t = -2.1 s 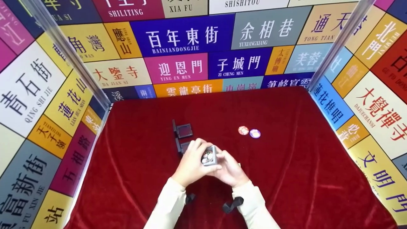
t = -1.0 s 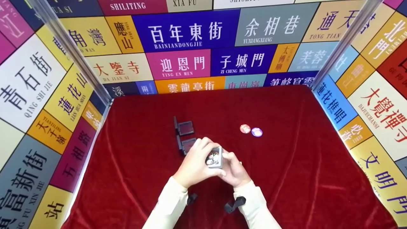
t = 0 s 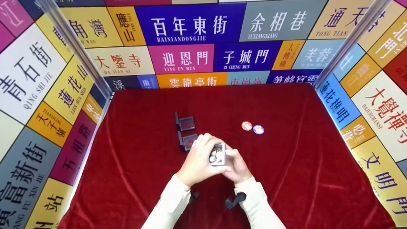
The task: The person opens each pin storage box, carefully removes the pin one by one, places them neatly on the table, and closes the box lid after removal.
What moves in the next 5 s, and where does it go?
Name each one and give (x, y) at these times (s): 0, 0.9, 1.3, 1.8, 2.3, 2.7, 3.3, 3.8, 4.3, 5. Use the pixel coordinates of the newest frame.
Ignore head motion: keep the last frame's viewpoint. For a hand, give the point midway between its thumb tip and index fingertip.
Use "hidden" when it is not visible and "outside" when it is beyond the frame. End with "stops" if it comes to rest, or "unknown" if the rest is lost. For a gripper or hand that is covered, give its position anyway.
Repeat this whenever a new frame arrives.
light gray pin box: (218, 155) (218, 152) (219, 152) (218, 151) (215, 148) (215, 148) (211, 149) (208, 153) (205, 155) (206, 129)
black and white round pin: (216, 156) (216, 153) (217, 152) (216, 152) (212, 152) (218, 150) (215, 149) (215, 153) (245, 134) (243, 138)
left hand: (232, 155) (231, 150) (230, 149) (231, 150) (228, 145) (221, 139) (209, 139) (211, 143) (206, 145) (208, 123)
right hand: (222, 144) (222, 142) (222, 135) (221, 134) (221, 138) (225, 135) (222, 138) (217, 146) (246, 130) (246, 136)

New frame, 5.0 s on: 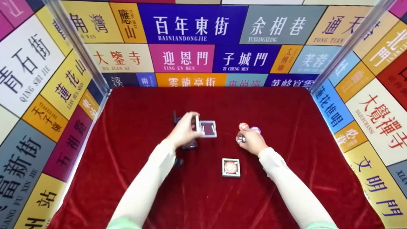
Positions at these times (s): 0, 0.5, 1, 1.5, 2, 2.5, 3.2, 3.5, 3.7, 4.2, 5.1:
light gray pin box: (205, 128) (207, 120) stops
pale green pin box: (231, 167) (231, 167) (231, 167) (240, 164) (244, 159) (235, 151) (237, 150) (240, 155) (239, 156) (242, 154) (244, 148)
orange round pin: (231, 167) (231, 167) (231, 167) (233, 166) (236, 165) (223, 160) (221, 163) (224, 167) (225, 167) (226, 167) (224, 162)
left hand: (206, 122) (207, 113) (212, 108) (243, 167) (242, 164) (234, 157) (236, 160) (239, 165) (241, 166) (242, 165) (237, 156)
right hand: (243, 137) (242, 135) (243, 135) (240, 135) (242, 134) (234, 137) (226, 152) (231, 158) (232, 158) (233, 158) (229, 148)

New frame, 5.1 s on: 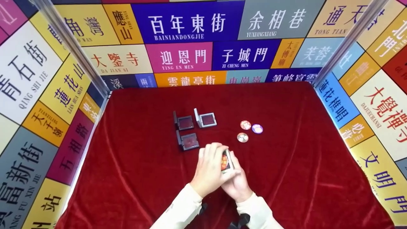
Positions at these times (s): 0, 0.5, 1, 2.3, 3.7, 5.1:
pale green pin box: (226, 161) (224, 161) (223, 161) (216, 153) (215, 145) (211, 140)
orange round pin: (225, 162) (221, 162) (221, 162) (219, 154) (227, 142) (259, 143)
left hand: (238, 156) (236, 158) (234, 156) (219, 146) (212, 139) (206, 153)
right hand: (229, 148) (228, 149) (225, 148) (225, 142) (229, 140) (260, 140)

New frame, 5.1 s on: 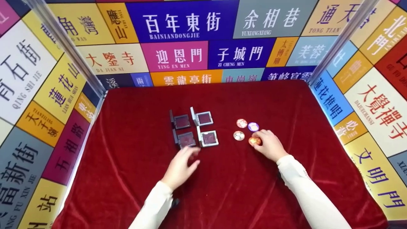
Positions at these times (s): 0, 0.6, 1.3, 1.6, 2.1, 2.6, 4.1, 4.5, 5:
left hand: (202, 151) (179, 171) (178, 170) (177, 170) (178, 170) (178, 170) (180, 133) (188, 132) (199, 137)
right hand: (256, 138) (255, 141) (204, 134) (200, 138) (209, 138) (216, 138) stops

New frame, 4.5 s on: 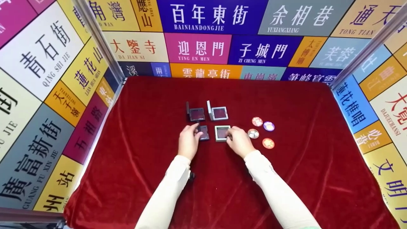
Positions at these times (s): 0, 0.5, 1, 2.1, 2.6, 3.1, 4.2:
left hand: (204, 125) (214, 131) (214, 133) (212, 129) (212, 129) (212, 131) (203, 113)
right hand: (231, 134) (232, 133) (229, 125) (217, 111) (227, 115) (226, 116) (224, 118)

